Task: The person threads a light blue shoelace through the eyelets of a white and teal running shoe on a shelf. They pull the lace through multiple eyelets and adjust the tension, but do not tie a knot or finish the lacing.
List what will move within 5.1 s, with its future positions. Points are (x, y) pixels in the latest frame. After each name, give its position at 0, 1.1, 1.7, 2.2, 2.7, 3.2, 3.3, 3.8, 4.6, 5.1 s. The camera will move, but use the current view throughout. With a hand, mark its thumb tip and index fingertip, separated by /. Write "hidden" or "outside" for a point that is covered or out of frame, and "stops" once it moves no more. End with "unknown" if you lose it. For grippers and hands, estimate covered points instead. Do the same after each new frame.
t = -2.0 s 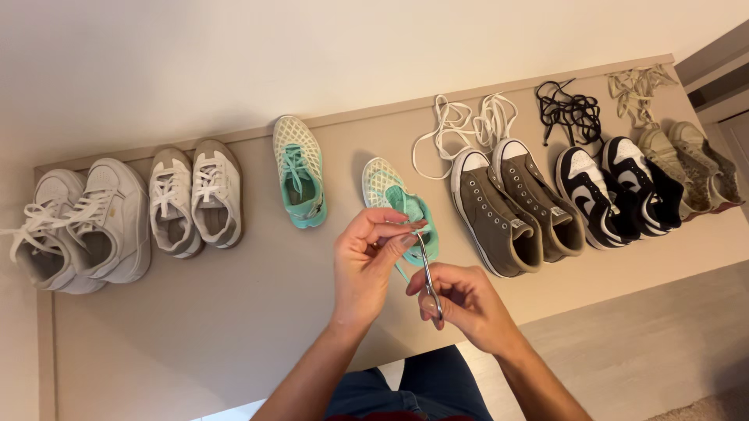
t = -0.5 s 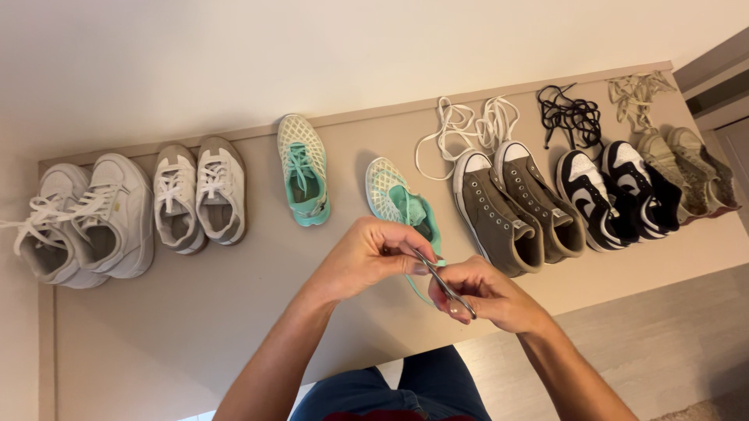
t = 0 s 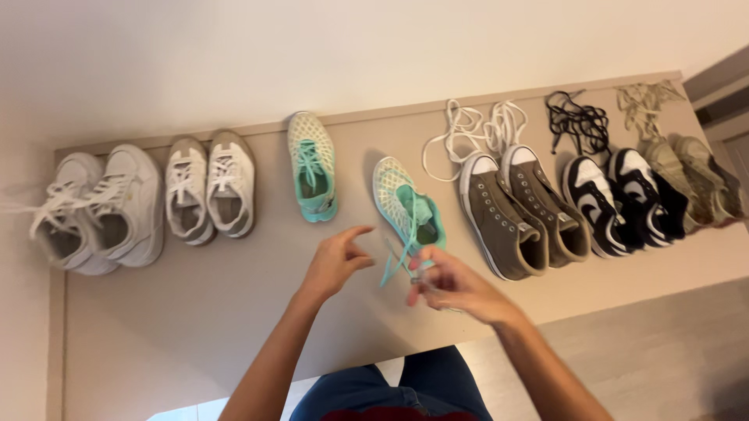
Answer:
small metal scissors: (424, 281) (115, 335) (143, 327) stops
white and teal running shoe: (407, 210) (407, 210) (407, 210) (407, 210) (407, 210) (409, 201) (405, 200) (415, 169) (415, 169) (413, 192)
light blue shoelace: (401, 251) (401, 251) (394, 270) (419, 250) (441, 215) (464, 170) (466, 163) (454, 192) (418, 173) (408, 199)
left hand: (364, 266)/(365, 238) (76, 378)/(74, 378) (365, 280)/(360, 272) (395, 252)/(398, 249) (474, 223)/(479, 218) (408, 220)/(397, 216) (411, 215)/(392, 206) (445, 201)/(448, 179) (352, 131)/(361, 131) (381, 154)/(382, 150)
right hand: (429, 299)/(420, 272) (139, 345)/(141, 348) (409, 314)/(405, 308) (439, 259)/(438, 254) (479, 214)/(465, 208) (553, 129)/(540, 132) (567, 124)/(555, 125) (488, 173)/(477, 170) (434, 191)/(432, 180) (417, 194)/(416, 193)

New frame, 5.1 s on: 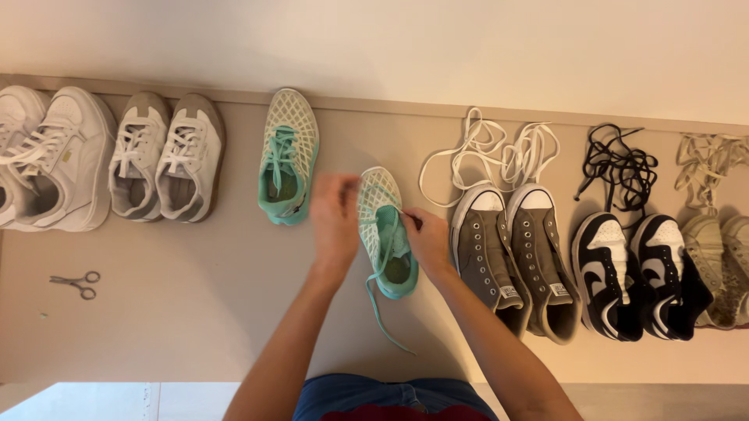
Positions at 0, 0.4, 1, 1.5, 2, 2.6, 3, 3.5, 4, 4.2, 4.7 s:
light blue shoelace: (378, 240) (345, 228) stops
left hand: (354, 185)/(357, 180) (393, 216)/(392, 212) (394, 212)/(382, 210) (394, 216)/(391, 215) (394, 215)/(388, 214) (389, 214)/(390, 213) (393, 217)/(392, 210) (391, 214)/(384, 212) stops

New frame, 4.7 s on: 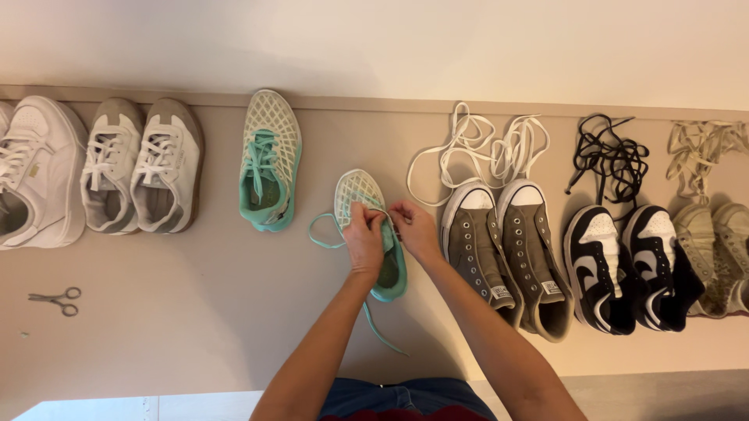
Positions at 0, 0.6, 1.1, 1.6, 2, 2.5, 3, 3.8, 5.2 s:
light blue shoelace: (336, 233) (394, 216) (434, 216) (387, 220) (385, 218) (379, 258) (382, 349) (408, 387) (389, 222)
left hand: (380, 212)/(370, 213) (356, 244)/(326, 222) (352, 243)/(325, 221) (341, 211)/(334, 197) (353, 227)/(350, 212) (361, 306)/(366, 308) outside (387, 312)/(415, 299) (357, 225)/(335, 202)
right hand: (391, 211)/(388, 211) (481, 194)/(477, 195) (640, 229)/(639, 229) (443, 228)/(443, 214) (429, 231)/(424, 226) (435, 313)/(423, 305) (591, 304)/(584, 297) (490, 257)/(495, 252) (403, 219)/(404, 222)

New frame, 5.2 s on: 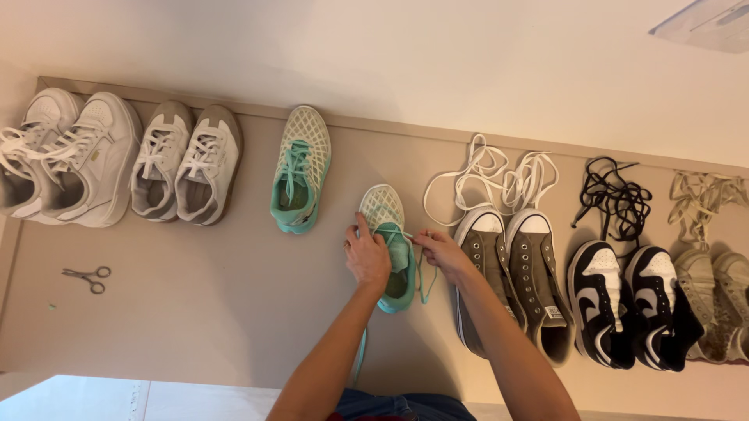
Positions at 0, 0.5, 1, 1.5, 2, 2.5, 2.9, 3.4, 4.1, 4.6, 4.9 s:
light blue shoelace: (404, 237) (408, 240) (397, 260) (384, 325) (388, 367) (412, 392) (455, 388) (456, 374) (389, 293) (406, 250) (406, 245)
left hand: (375, 236)/(358, 213) (381, 235)/(362, 214) (352, 236)/(347, 232) (382, 317)/(389, 315) (374, 407)/(384, 402) outside (450, 333)/(451, 341) (461, 294)/(442, 312) (336, 408)/(344, 392) (399, 258)/(392, 256) (397, 250)/(396, 251)
right hand: (417, 236)/(417, 240) (432, 246)/(431, 253) (462, 249)/(445, 251) outside outside outside (551, 352)/(562, 350) (534, 310)/(547, 300) (435, 309)/(434, 303) (410, 255)/(412, 246) (407, 248)/(409, 248)

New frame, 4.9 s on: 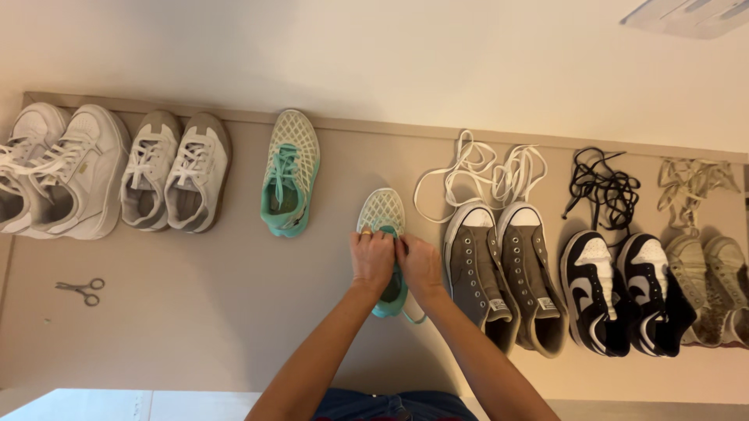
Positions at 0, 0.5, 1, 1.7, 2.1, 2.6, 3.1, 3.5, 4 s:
white and teal running shoe: (386, 247) (380, 249) (378, 248) (380, 257) (382, 256) (378, 256) (379, 254) (381, 257) (375, 262)
light blue shoelace: (396, 237) (389, 247) (383, 246) (386, 248) (392, 247) (389, 267) (386, 263) (391, 264) (383, 276)
left hand: (387, 243)/(386, 244) (384, 275)/(383, 271) (376, 256)/(367, 240) (386, 250)/(378, 249) (389, 259)/(384, 259) (371, 283)/(366, 285) (378, 253)/(375, 249) (381, 250)/(376, 251) (346, 265)/(350, 256)
right hand: (396, 241)/(399, 241) (396, 237)/(398, 241) (384, 254)/(393, 256) (393, 264)/(398, 256) (397, 240)/(405, 244) (409, 239)/(414, 230) (373, 290)/(377, 286) (379, 285)/(382, 289) (380, 298)/(382, 310)

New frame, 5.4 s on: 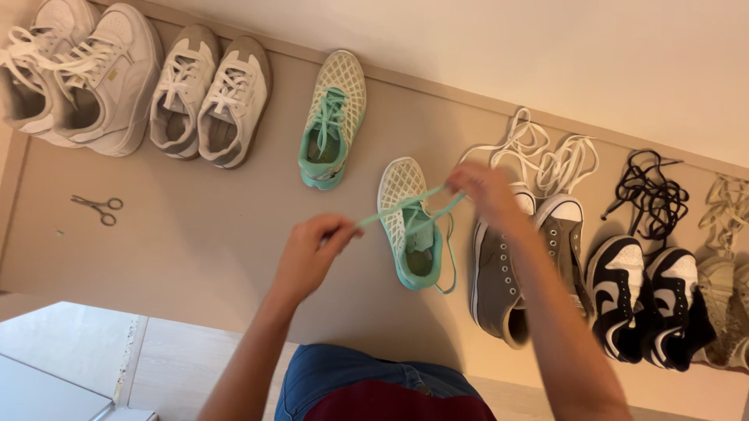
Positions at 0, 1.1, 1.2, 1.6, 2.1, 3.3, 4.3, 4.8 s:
light blue shoelace: (412, 205) (420, 209) (422, 209) (413, 203) (414, 200) (426, 196) (431, 214) (386, 231)
left hand: (349, 228)/(355, 235) (407, 220)/(386, 205) (415, 233)/(392, 211) (398, 228)/(397, 212) (401, 224)/(396, 215) (387, 216)/(386, 214) (395, 212)/(397, 212) (274, 265)/(278, 261)
right hand: (450, 178)/(441, 184) (424, 211)/(426, 207) (419, 215)/(421, 211) (407, 216)/(409, 215) (404, 216)/(407, 215) (406, 218)/(406, 216) (398, 236)/(400, 242) (404, 236)/(407, 240)

